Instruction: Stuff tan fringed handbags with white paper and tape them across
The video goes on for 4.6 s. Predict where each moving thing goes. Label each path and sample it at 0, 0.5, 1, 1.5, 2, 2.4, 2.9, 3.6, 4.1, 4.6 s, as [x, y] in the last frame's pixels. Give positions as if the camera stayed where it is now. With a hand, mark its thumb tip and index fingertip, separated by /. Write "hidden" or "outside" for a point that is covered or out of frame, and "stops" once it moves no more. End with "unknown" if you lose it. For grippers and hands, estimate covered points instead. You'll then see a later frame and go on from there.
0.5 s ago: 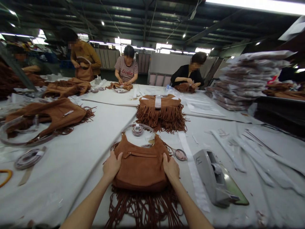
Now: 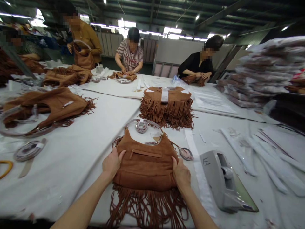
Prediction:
left hand: [124, 150]/[117, 152] [125, 147]/[117, 149] [125, 147]/[117, 148] [124, 146]/[118, 148] [124, 147]/[120, 142] [137, 188]/[138, 176] [128, 183]/[137, 179] [122, 177]/[125, 178] [146, 168]/[144, 171] [164, 177]/[168, 175]
right hand: [173, 158]/[178, 162] [172, 155]/[177, 159] [172, 152]/[176, 156] [172, 152]/[176, 156] [173, 153]/[177, 157] [175, 153]/[178, 156] [156, 187]/[156, 179] [171, 185]/[173, 172] [177, 170]/[182, 181] [180, 172]/[181, 182]

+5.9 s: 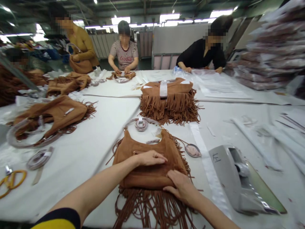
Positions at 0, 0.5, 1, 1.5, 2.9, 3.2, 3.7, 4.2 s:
left hand: [161, 160]/[166, 160] [126, 188]/[122, 180] [117, 178]/[117, 168] [117, 179]/[116, 179] [135, 179]/[131, 174] [125, 176]/[118, 175] [124, 174]/[119, 178] [143, 186]/[137, 178]
right hand: [164, 187]/[166, 182] [165, 184]/[168, 182] [165, 186]/[168, 182] [166, 182]/[170, 181] [165, 177]/[166, 179] [164, 177]/[168, 179] [163, 169]/[168, 174] [163, 171]/[169, 176]

